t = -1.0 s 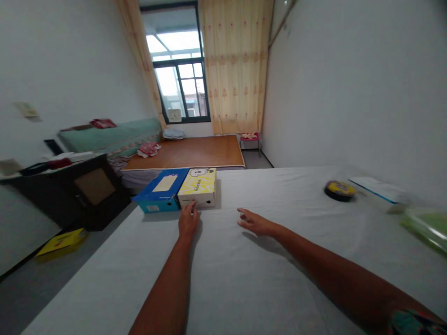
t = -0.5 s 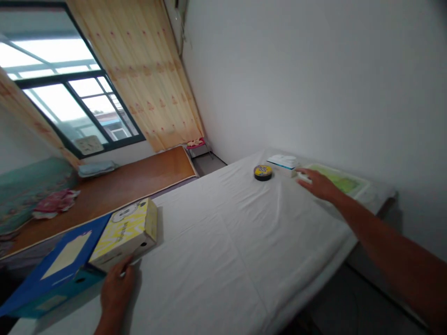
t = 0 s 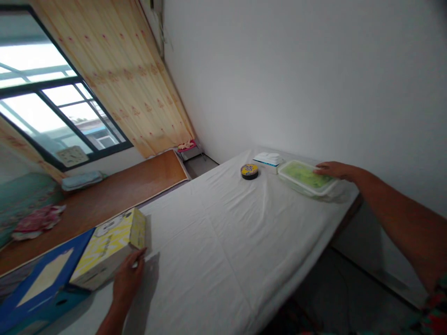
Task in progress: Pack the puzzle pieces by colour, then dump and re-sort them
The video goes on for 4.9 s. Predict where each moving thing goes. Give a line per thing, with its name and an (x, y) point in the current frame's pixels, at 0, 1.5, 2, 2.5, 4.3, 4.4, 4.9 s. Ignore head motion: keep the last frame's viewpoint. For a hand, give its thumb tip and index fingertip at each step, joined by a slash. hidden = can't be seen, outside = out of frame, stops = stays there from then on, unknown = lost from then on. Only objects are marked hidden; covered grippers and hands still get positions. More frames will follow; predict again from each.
clear plastic container: (309, 183) (178, 276) outside outside stops
clear plastic lid: (308, 175) (168, 264) outside outside stops
small white box: (266, 164) (266, 164) (266, 164) (266, 164) (253, 172) (246, 176) (168, 257)
white moulded box lid: (267, 157) (267, 157) (267, 157) (267, 157) (252, 163) (245, 169) (164, 244)
round black tin: (249, 174) (249, 174) (249, 174) (249, 174) (223, 208) (204, 225) (90, 333)
round yellow tin lid: (249, 169) (249, 169) (249, 169) (249, 169) (222, 204) (202, 220) (84, 328)
green puzzle pieces: (307, 178) (176, 260) outside outside stops
left hand: (142, 257)/(145, 250) (154, 296)/(154, 274) outside outside (228, 216)/(213, 199) (210, 234)/(193, 215) outside/(69, 327)
right hand: (312, 170)/(313, 169) (193, 241)/(193, 233) (189, 271)/(191, 255) (215, 224)/(213, 218) (258, 175)/(267, 158) (252, 180)/(258, 163) (182, 255)/(183, 222)

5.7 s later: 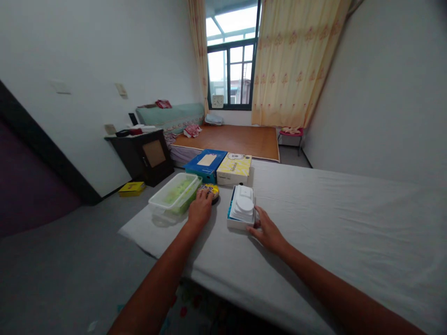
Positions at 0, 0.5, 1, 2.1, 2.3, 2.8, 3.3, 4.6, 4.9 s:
small white box: (241, 214) (229, 208) stops
white moulded box lid: (242, 202) (231, 198) stops
left hand: (209, 201)/(215, 196) (215, 198)/(224, 190) (316, 252)/(322, 251) (311, 255)/(315, 255) (312, 255)/(314, 255) (312, 254)/(316, 255) (313, 255)/(316, 256) (313, 255)/(316, 255) (315, 253)/(320, 252)
right hand: (250, 229)/(253, 207) (246, 227)/(246, 207) (309, 220)/(294, 224) stops

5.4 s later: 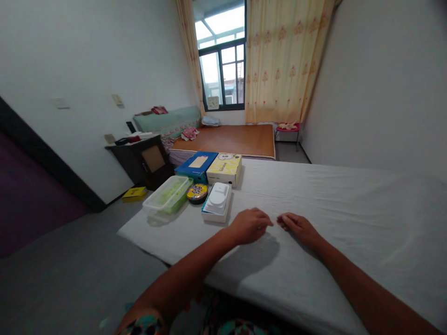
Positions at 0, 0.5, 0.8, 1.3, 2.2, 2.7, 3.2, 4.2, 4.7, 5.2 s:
small white box: (217, 207) (216, 210) (215, 210) (220, 199) (219, 183) (209, 168) (243, 210) (257, 167) stops
white moulded box lid: (218, 197) (217, 197) (221, 190) (266, 190) (267, 190) (267, 190) (256, 194) (259, 162) (257, 166) (257, 166)
blue puzzle pieces: hidden hidden (212, 208) (221, 196) (236, 198) (226, 198) (226, 198) (226, 198) (234, 206) (224, 211)
left hand: (264, 228)/(273, 228) (203, 212)/(198, 198) (216, 221)/(200, 201) (223, 216)/(210, 194) (216, 205)/(233, 193) (210, 199)/(222, 179) (246, 226)/(233, 200) (262, 169)/(250, 160) (237, 194)/(231, 178) (203, 202)/(192, 191)
right hand: (283, 218)/(277, 223) (215, 210)/(216, 193) (222, 201)/(224, 185) (264, 202)/(270, 191) (265, 201)/(270, 190) (265, 201)/(271, 190) (258, 204)/(261, 189) (285, 206)/(279, 203) (285, 208)/(280, 206) (286, 211)/(281, 209)

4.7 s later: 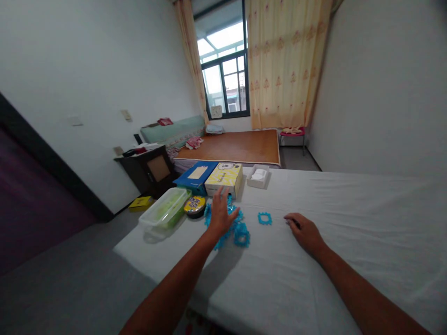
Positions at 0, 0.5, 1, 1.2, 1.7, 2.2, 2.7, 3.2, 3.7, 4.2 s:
round black tin: (196, 209) (199, 208) (203, 207) (203, 210) (213, 216) (205, 207) (211, 196) (246, 215) (257, 221) (292, 188)
round yellow tin lid: (195, 204) (199, 203) (203, 202) (202, 205) (215, 210) (251, 198) (270, 213) (270, 210) (262, 217) (293, 182)
blue puzzle pieces: (230, 223) (219, 229) stops
white puzzle pieces: hidden hidden hidden hidden hidden (207, 205) (217, 210) (207, 214) (207, 214) (205, 207)
left hand: (236, 208)/(229, 190) (203, 216)/(191, 204) (209, 213)/(194, 196) (210, 216)/(193, 193) (221, 227)/(206, 199) (209, 219)/(202, 194) (206, 202)/(221, 189) (248, 231)/(246, 199) (260, 236)/(257, 204) (225, 225)/(229, 211)
right hand: (291, 222)/(285, 219) (292, 226)/(286, 223) (294, 228)/(288, 225) (276, 224)/(271, 219) (210, 225)/(217, 198) (243, 206)/(252, 190) (262, 220)/(274, 201) (264, 216)/(271, 198) (255, 226)/(261, 203) (286, 187)/(296, 174)

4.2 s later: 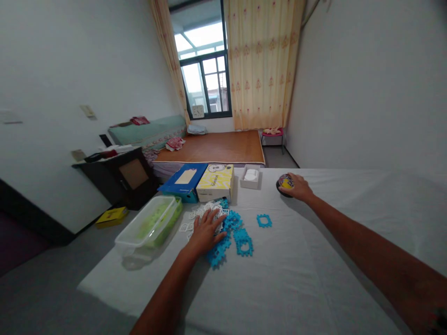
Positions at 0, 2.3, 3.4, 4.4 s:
clear plastic container: (150, 227) (149, 229) hidden (202, 202)
clear plastic lid: (147, 219) (141, 222) (245, 234) (263, 221)
round black tin: (286, 187) (276, 181) stops
round yellow tin lid: (286, 181) (276, 176) stops
white puzzle pieces: (204, 218) (182, 229) stops
green puzzle pieces: (156, 222) (157, 222) hidden (206, 213)
left hand: (223, 233)/(225, 217) (121, 237)/(118, 240) unknown
right hand: (280, 187)/(287, 173) (248, 235)/(239, 229) (261, 224)/(262, 224) (277, 214)/(278, 214)

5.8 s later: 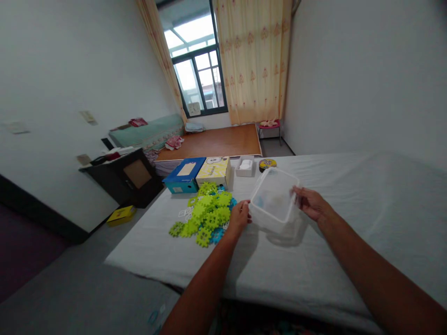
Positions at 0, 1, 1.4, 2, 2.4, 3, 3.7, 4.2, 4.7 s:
yellow and white shoebox: (214, 172) (214, 172) (214, 172) (214, 172) (214, 172) (215, 171) (221, 179) (219, 185) (221, 190)
clear plastic container: (275, 207) (274, 202) (276, 184) (278, 167) stops
clear plastic lid: (275, 194) (273, 192) (275, 176) (276, 160) stops
left hand: (249, 203)/(251, 202) (257, 206)/(256, 200) (266, 210)/(268, 202) (273, 224)/(282, 215) (277, 229)/(285, 223) (281, 234)/(287, 230) (271, 226)/(279, 225) (208, 195)/(200, 180) (199, 195)/(192, 184)
right hand: (292, 189)/(294, 189) (283, 194)/(282, 189) unknown

